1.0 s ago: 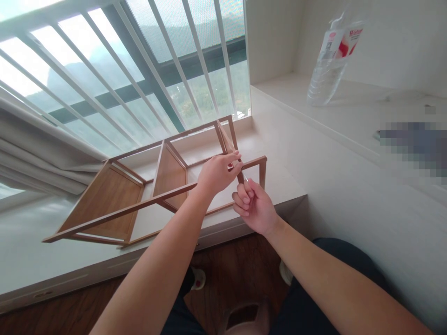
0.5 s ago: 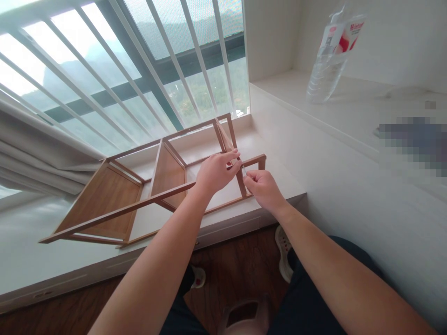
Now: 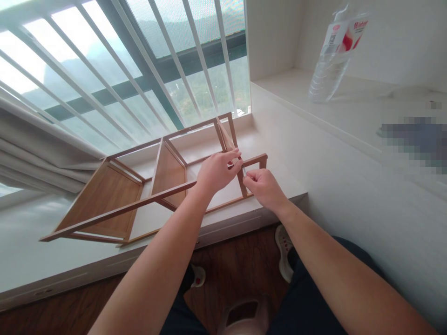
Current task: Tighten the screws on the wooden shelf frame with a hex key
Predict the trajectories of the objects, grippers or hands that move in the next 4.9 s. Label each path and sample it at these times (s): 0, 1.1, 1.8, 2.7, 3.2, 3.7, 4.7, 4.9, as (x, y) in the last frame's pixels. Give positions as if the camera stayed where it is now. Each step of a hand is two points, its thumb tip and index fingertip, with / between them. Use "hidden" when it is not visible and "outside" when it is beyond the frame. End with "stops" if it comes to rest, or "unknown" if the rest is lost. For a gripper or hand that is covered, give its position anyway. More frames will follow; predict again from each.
small silver hex key: (244, 172) (246, 172) (245, 172) (247, 178) (253, 186) (257, 187) (259, 180) (257, 180)
left hand: (240, 161)/(242, 155) (239, 161)/(243, 156) (239, 162)/(243, 156) (225, 151)/(230, 153) (252, 176)/(254, 184) (254, 180)/(255, 189) (250, 171)/(257, 176) (248, 170)/(256, 174)
right hand: (244, 180)/(258, 186) (248, 181)/(260, 186) (247, 173)/(255, 188) (244, 184)/(259, 192) (252, 188)/(258, 201) (255, 194)/(263, 207) (263, 188)/(264, 181) (260, 188)/(261, 181)

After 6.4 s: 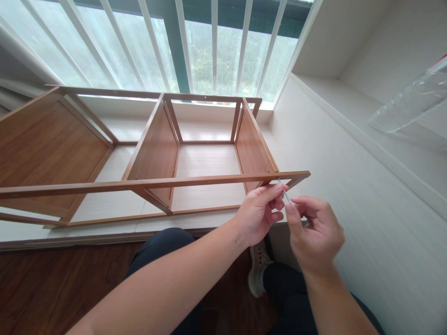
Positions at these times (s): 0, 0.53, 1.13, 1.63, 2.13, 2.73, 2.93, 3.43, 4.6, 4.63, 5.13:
right hand: (285, 207)/(291, 202) (292, 204)/(289, 204) (293, 202)/(286, 206) (296, 204)/(288, 207) (281, 208)/(289, 207) (280, 204)/(290, 204) (284, 203)/(292, 205) (297, 198)/(292, 207) (283, 207)/(291, 207) (282, 207)/(291, 207) (293, 202)/(291, 207)

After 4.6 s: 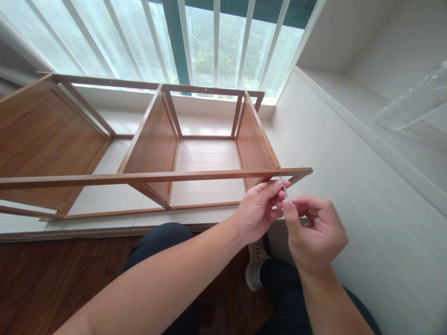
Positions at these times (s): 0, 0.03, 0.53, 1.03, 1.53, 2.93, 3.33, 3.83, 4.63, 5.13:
right hand: (283, 204)/(292, 204) (282, 204)/(292, 204) (294, 199)/(291, 204) (296, 196)/(289, 205) (294, 200)/(292, 204) (297, 193)/(289, 202) (296, 193)/(289, 200) (300, 194)/(290, 200) (287, 199)/(289, 202) (287, 197)/(290, 202)

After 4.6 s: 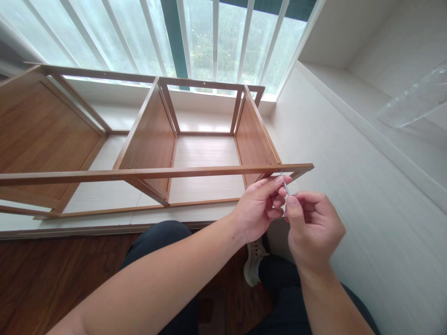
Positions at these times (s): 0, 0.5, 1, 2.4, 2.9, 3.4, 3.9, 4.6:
right hand: (288, 197)/(289, 200) (288, 195)/(290, 199) (291, 193)/(291, 196) (291, 196)/(291, 200) (285, 196)/(290, 197) (284, 198)/(287, 196) (290, 195)/(291, 196) (296, 194)/(297, 195)

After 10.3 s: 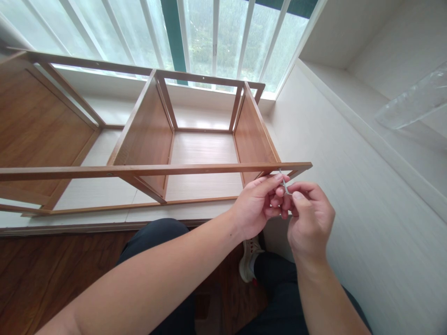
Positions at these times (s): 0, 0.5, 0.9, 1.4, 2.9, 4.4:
right hand: (293, 192)/(288, 191) (296, 193)/(295, 192) (289, 193)/(294, 193) (288, 191)/(294, 192) (302, 192)/(293, 193) (293, 191)/(291, 195)

